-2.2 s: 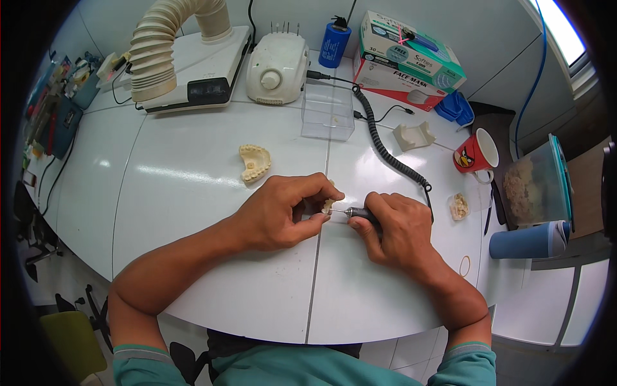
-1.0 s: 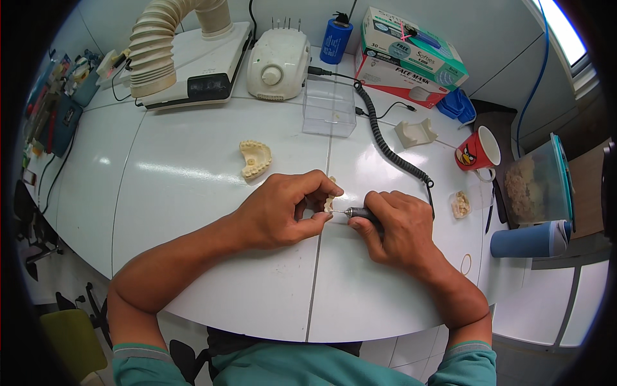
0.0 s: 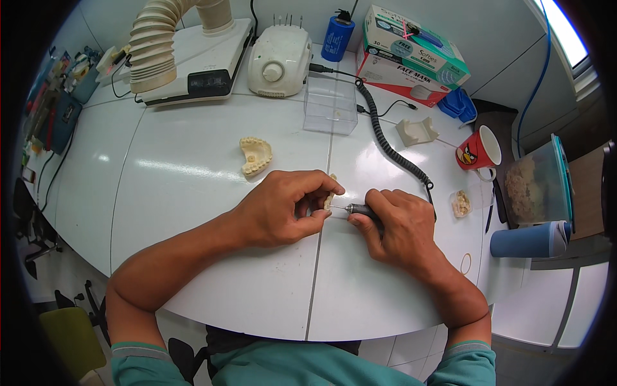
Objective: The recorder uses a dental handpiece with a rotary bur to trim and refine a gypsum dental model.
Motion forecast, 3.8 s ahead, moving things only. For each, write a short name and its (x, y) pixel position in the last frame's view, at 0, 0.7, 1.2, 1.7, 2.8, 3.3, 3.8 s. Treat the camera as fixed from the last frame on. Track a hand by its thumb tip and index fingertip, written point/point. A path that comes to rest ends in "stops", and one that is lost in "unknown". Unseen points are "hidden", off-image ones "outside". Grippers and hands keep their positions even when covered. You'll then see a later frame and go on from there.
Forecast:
small cream gypsum teeth segment: (329, 201) (328, 203) (328, 204) (327, 205) (328, 205) (330, 199) (316, 175)
left hand: (321, 217)/(337, 194) (319, 219)/(338, 198) (319, 219)/(338, 198) (319, 219)/(338, 200) (319, 219)/(338, 199) (323, 213)/(336, 192) (305, 187)/(326, 164)

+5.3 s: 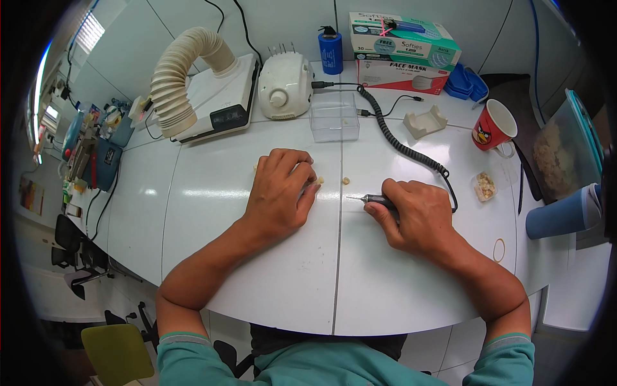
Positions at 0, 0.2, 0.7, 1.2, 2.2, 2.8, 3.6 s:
dark gray dental handpiece: (379, 200) (378, 200) (380, 200) (396, 181) (381, 201) stops
small cream gypsum teeth segment: (319, 180) (320, 177) (324, 183) (325, 182) (329, 180) (325, 180) (338, 191)
left hand: (310, 190)/(310, 181) (310, 184)/(309, 178) (314, 190)/(315, 184) (344, 179)/(341, 167) (322, 181)/(328, 175) (318, 176)/(334, 171) (332, 190)/(337, 179)
right hand: (368, 208)/(396, 206) (367, 207)/(395, 206) (369, 209)/(395, 204) (389, 187)/(406, 184) (371, 208)/(398, 206) stops

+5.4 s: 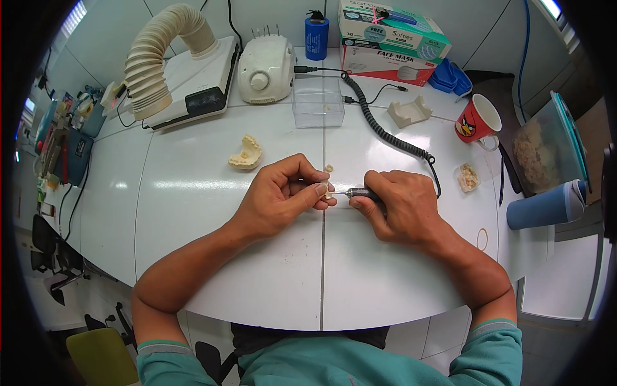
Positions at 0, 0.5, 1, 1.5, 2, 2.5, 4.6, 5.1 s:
left hand: (320, 187)/(323, 184) (320, 186)/(323, 183) (321, 187)/(325, 184) (323, 189)/(326, 187) (325, 191)/(329, 188) (331, 193)/(335, 189) stops

